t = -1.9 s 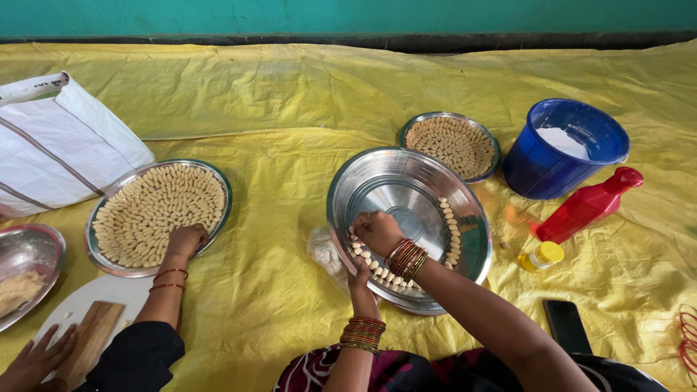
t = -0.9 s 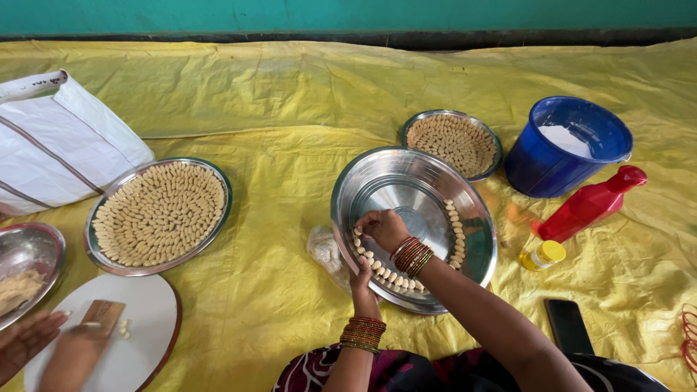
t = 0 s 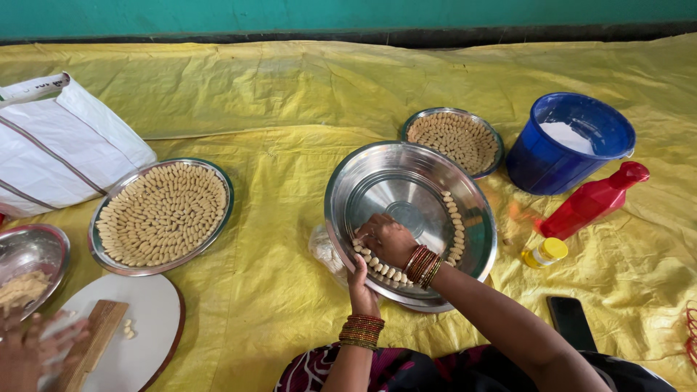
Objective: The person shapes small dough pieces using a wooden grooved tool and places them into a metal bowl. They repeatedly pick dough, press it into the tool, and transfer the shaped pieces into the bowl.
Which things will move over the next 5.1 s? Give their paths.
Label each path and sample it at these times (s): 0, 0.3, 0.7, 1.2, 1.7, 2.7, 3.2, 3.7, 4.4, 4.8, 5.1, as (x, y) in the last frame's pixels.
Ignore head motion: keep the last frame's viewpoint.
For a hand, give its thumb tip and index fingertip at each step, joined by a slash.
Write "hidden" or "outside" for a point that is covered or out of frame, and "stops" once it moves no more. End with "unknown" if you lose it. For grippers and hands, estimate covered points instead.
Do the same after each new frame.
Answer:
large steel bowl: (409, 223) (410, 223) (413, 226) (413, 223) (410, 219) (356, 204) (396, 209) (406, 213) stops
shaped dough piece: (358, 240) (362, 230) (359, 233) (355, 235) (353, 231) (313, 235) (341, 231) hidden hidden hidden hidden
left hand: (358, 256)/(366, 250) (358, 256)/(368, 257) (359, 258)/(362, 248) (358, 257)/(365, 247) (354, 252)/(358, 241) (324, 255)/(322, 249) (342, 257)/(349, 246) (353, 251)/(364, 259) (350, 255)/(363, 249) stops
right hand: (365, 241)/(362, 237) (372, 234)/(364, 227) (365, 235)/(361, 226) (364, 228)/(358, 224) (374, 248)/(365, 242) (473, 222)/(470, 214) (365, 238)/(366, 236) (355, 247)/(353, 239) stops

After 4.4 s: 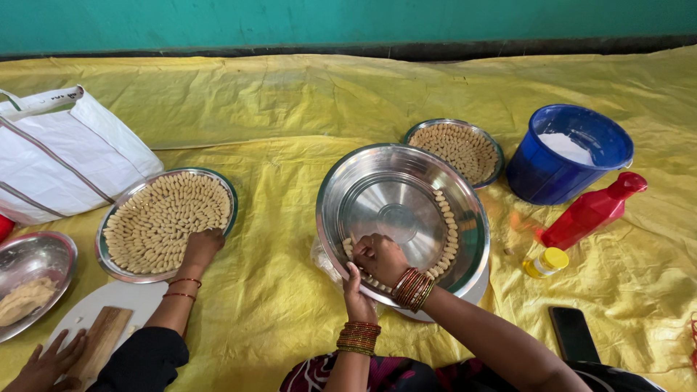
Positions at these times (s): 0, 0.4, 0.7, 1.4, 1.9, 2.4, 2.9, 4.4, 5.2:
large steel bowl: (402, 225) (406, 226) (404, 226) (406, 228) (406, 230) (380, 224) (345, 221) (399, 234) (398, 234)
shaped dough piece: hidden hidden hidden hidden hidden hidden (443, 248) (345, 239) (344, 244)
left hand: (349, 266)/(362, 260) (350, 267)/(363, 259) (350, 266)/(364, 262) (352, 266)/(360, 257) (352, 268)/(365, 272) (337, 268)/(340, 260) (317, 268)/(314, 261) (356, 269)/(352, 260) (355, 268)/(354, 259)
right hand: (356, 258)/(356, 254) (359, 254)/(357, 246) (358, 257)/(356, 249) (361, 251)/(359, 244) (362, 244)/(353, 241) (452, 207)/(447, 198) (454, 251)/(444, 240) (350, 236)/(348, 235) (353, 240)/(346, 239)

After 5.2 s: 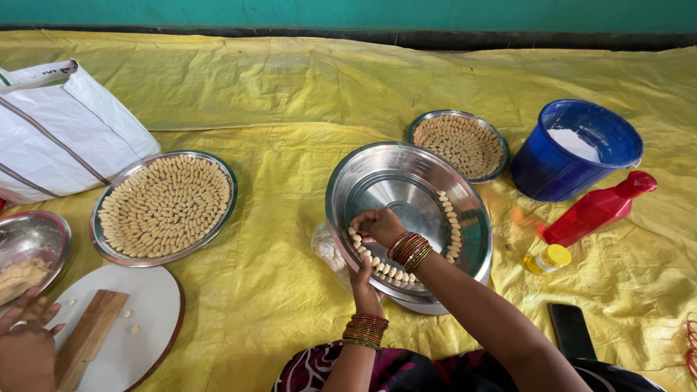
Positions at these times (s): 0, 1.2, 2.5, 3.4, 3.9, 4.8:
large steel bowl: (408, 223) (411, 224) (412, 223) (355, 211) (384, 216) (430, 233)
shaped dough piece: (352, 231) (353, 231) (354, 232) (312, 237) (336, 235) hidden
shaped dough piece: hidden hidden hidden (444, 244) (461, 201) (369, 227)
left hand: (363, 255)/(361, 246) (365, 257)/(363, 249) (364, 255)/(358, 250) (336, 252)/(315, 246) (362, 258)/(336, 246) (392, 270)/(379, 252)
right hand: (361, 227)/(353, 226) (364, 240)/(351, 227) (378, 222)/(367, 213) (451, 248)/(451, 242) (461, 204)/(459, 194) (376, 222)/(370, 217)

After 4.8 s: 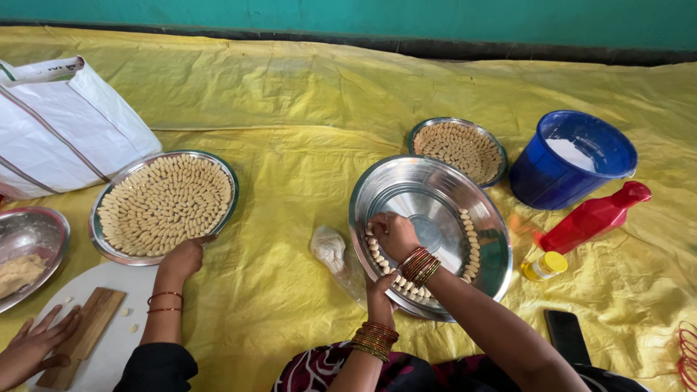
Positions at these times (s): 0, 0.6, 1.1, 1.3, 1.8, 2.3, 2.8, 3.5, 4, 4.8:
large steel bowl: (430, 237) (432, 238) (406, 224) (373, 216) (354, 215) (375, 218) (436, 241) (436, 242) (394, 224) (351, 216)
shaped dough piece: (370, 231) (372, 232) (352, 228) (325, 228) (310, 238) (327, 233) (373, 237) (375, 239) (339, 233) (305, 241)
shaped dough piece: hidden hidden hidden hidden (447, 249) (471, 221) (381, 225) (373, 232) (337, 227) (301, 235)
left hand: (393, 274)/(380, 255) (392, 273)/(386, 261) (374, 266)/(361, 254) (354, 263)/(337, 248) (341, 265)/(335, 257) (360, 269)/(339, 254) (392, 284)/(387, 272) (394, 284)/(395, 282) (365, 275)/(362, 267) (339, 269)/(335, 264)
right hand: (377, 226)/(371, 221) (379, 228)/(374, 226) (467, 207)/(465, 200) (484, 222)/(484, 220) (448, 255)/(444, 243) (475, 225)/(472, 219) (387, 226)/(383, 224) (379, 229)/(376, 229) (456, 196)/(453, 192) (437, 251)/(436, 249)

